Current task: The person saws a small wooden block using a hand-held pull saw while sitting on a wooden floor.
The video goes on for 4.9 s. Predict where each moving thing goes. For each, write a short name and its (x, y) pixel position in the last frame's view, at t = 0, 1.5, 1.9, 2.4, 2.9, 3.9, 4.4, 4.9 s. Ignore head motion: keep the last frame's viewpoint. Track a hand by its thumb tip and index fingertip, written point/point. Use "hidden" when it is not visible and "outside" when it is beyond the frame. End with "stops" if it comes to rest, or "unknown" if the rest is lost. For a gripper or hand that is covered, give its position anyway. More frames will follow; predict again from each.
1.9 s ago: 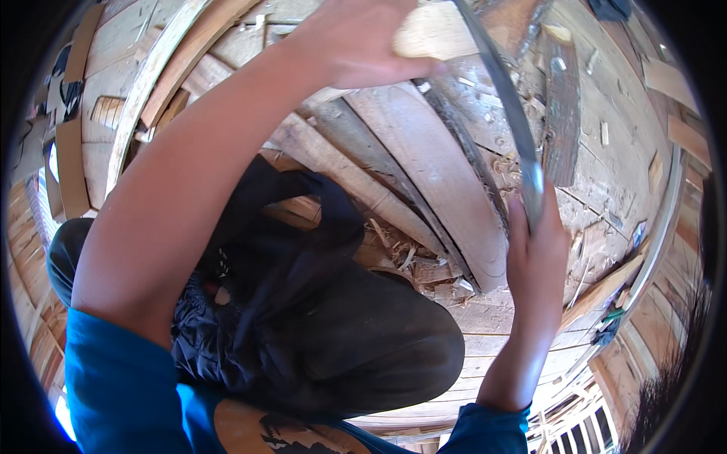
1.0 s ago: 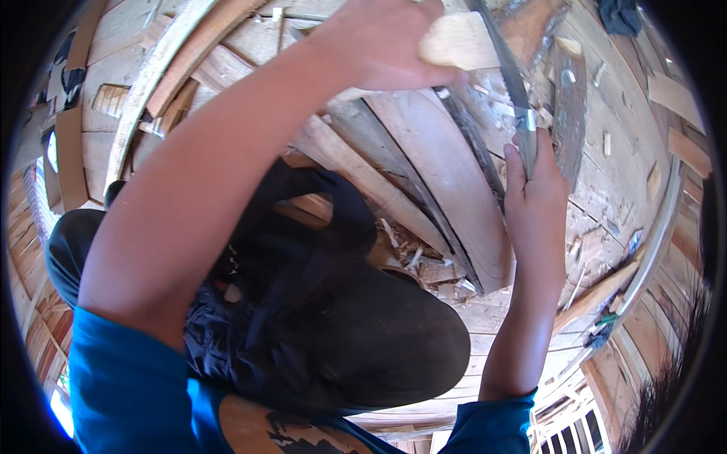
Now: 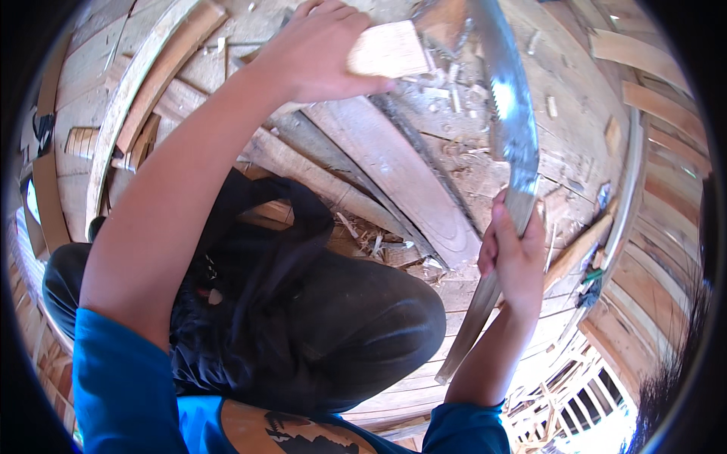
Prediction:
small pale wooden block: (384, 51) (87, 420) hidden (97, 210) (162, 147) hidden hidden outside
pull saw with wooden handle: (521, 176) outside outside (431, 376) (438, 311) (444, 311) (439, 318) outside
right hand: (496, 204)/(492, 205) outside outside (393, 392)/(405, 388) (395, 324)/(396, 336) (402, 323)/(404, 334) (397, 329)/(400, 341) outside

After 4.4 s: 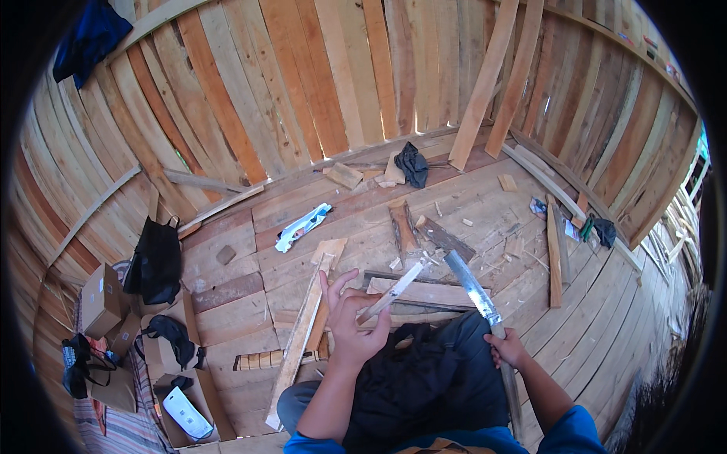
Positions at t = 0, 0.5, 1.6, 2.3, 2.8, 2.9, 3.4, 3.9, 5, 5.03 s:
small pale wooden block: (393, 292) (428, 316) (448, 339) (441, 327) (408, 300) (404, 301) (422, 330) (410, 327) (431, 311) (433, 312)
pull saw with wooden handle: (492, 317) (493, 284) (485, 300) (494, 285) (472, 275) (468, 275) (451, 279) (471, 287) (439, 336) (440, 338)
left hand: (386, 305)/(374, 303) (416, 331)/(410, 327) (435, 350)/(442, 334) (433, 340)/(415, 291) (401, 312)/(395, 298) (398, 312)/(391, 301) (412, 312)/(416, 294) (395, 303)/(417, 289) (411, 312)/(422, 307) (412, 311)/(424, 308)
right hand: (484, 337)/(494, 344) (483, 312)/(480, 308) (465, 335)/(457, 327) (470, 318)/(473, 300) (484, 321)/(462, 329) (487, 318)/(462, 327) (462, 333)/(458, 318) (475, 331)/(482, 314) (469, 349)/(487, 336) (468, 351)/(489, 337)

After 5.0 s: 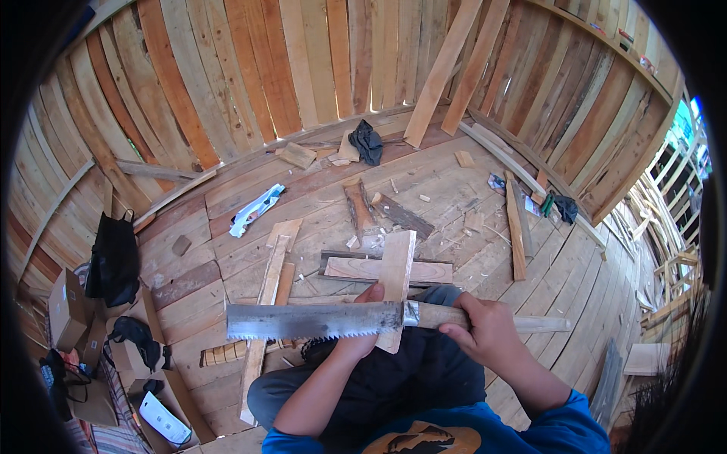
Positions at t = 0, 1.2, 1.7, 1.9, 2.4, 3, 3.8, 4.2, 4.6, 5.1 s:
small pale wooden block: (395, 288) (391, 282) (396, 297) (393, 287) (394, 299) (391, 295) (378, 281) (376, 292) (341, 275) (339, 279)
pull saw with wooden handle: (406, 314) (489, 225) (484, 214) (417, 299) (468, 221) (456, 271) (506, 232) (505, 197) (484, 254) (439, 304)
left hand: (373, 288)/(385, 284) (366, 275)/(387, 278) (376, 289)/(396, 293) (372, 296)/(377, 284) (371, 287)/(394, 295) (374, 287)/(388, 284) (357, 275)/(376, 278) (355, 285)/(377, 292) (312, 272)/(357, 292) (306, 280)/(362, 291)
right hand: (437, 327)/(457, 311) (508, 245)/(536, 250) (491, 241)/(518, 247) (451, 299)/(483, 286) (477, 261)/(503, 261) (476, 286)/(499, 285) (519, 252)/(537, 262) (507, 231)/(519, 250) (496, 275)/(509, 293) (445, 319)/(461, 327)

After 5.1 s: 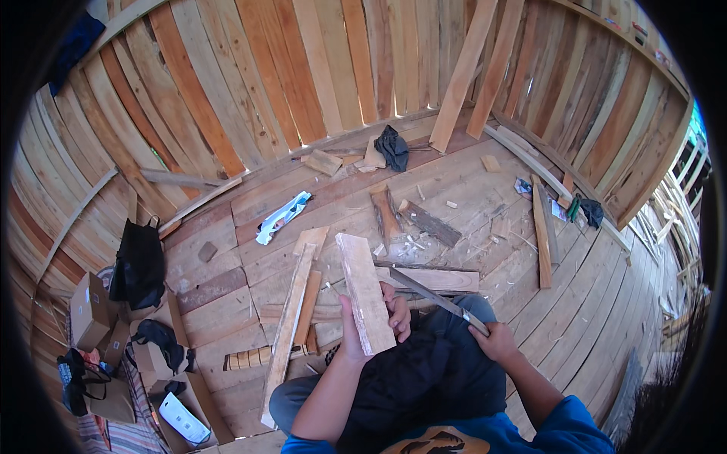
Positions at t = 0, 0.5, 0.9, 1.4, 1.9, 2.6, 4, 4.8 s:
small pale wooden block: (365, 293) (373, 298) (380, 301) (377, 304) (432, 345) (458, 335) (438, 319) (434, 301)
pull saw with wooden handle: (463, 314) (463, 313) (463, 314) (458, 311) (466, 295) (485, 257) (475, 303) (460, 281)
left hand: (331, 294)/(387, 304) (343, 302)/(397, 311) (355, 304)/(404, 312) (392, 332)/(392, 302) (433, 336)/(410, 319) (436, 325)/(438, 320) (421, 312)/(427, 312) (414, 303)/(422, 305)
right hand: (469, 329)/(484, 338) (472, 328)/(484, 335) (472, 329)/(483, 335) (471, 328)/(483, 335) (469, 319)/(475, 329) (474, 304)/(483, 294) (493, 320)/(526, 313) (481, 302)/(516, 295)

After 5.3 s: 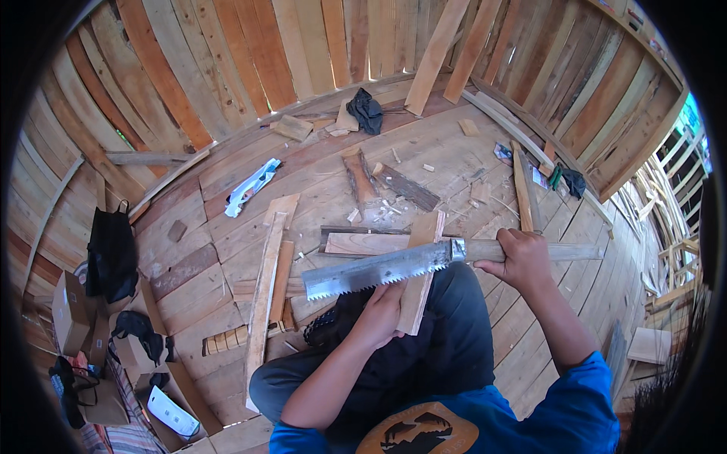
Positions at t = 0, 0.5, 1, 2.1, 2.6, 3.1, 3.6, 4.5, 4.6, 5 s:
small pale wooden block: (419, 279) (410, 274) (416, 275) (426, 276) (406, 267) (391, 260) (386, 251) (391, 254) (388, 253) (379, 242)
pull saw with wooden handle: (452, 251) (443, 251) (441, 246) (458, 242) (483, 223) (453, 254) (451, 250) stops
left hand: (396, 277)/(413, 286) (392, 274)/(402, 277) (398, 276)/(419, 285) (411, 285)/(427, 287) (393, 272)/(405, 271) (386, 266)/(394, 263) (389, 268)/(384, 260) (376, 271)/(364, 264) (375, 270)/(363, 263) (371, 264)/(359, 260)
right hand: (471, 268)/(506, 250) (466, 269)/(498, 256) (461, 260)/(497, 242) (479, 251)/(512, 238) (500, 244)/(517, 254) (463, 274)/(473, 290) (464, 262)/(466, 292) unknown

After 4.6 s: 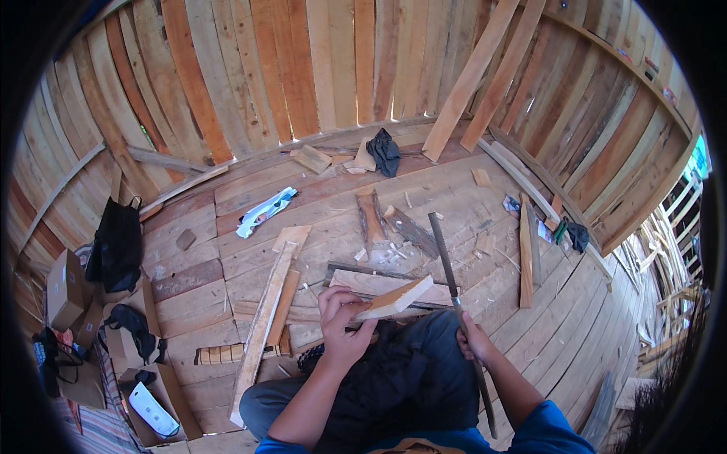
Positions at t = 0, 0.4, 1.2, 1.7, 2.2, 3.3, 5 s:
small pale wooden block: (392, 300) (385, 288) (396, 281) (394, 283) (394, 282) (398, 285) (355, 301)
pull saw with wooden handle: (454, 297) (455, 296) (438, 286) (418, 280) (414, 279) (415, 274) (454, 297)
left hand: (378, 314)/(367, 306) (375, 308)/(364, 303) (395, 301)/(387, 295) (397, 294)/(387, 293) (396, 294)/(388, 293) (399, 295)/(390, 295) (340, 298)/(348, 293)
right hand: (466, 310)/(465, 339) (466, 311)/(466, 340) (454, 298)/(452, 309) (438, 292)/(433, 304) (433, 290)/(431, 300) (433, 286)/(434, 295) (459, 323)/(465, 323)

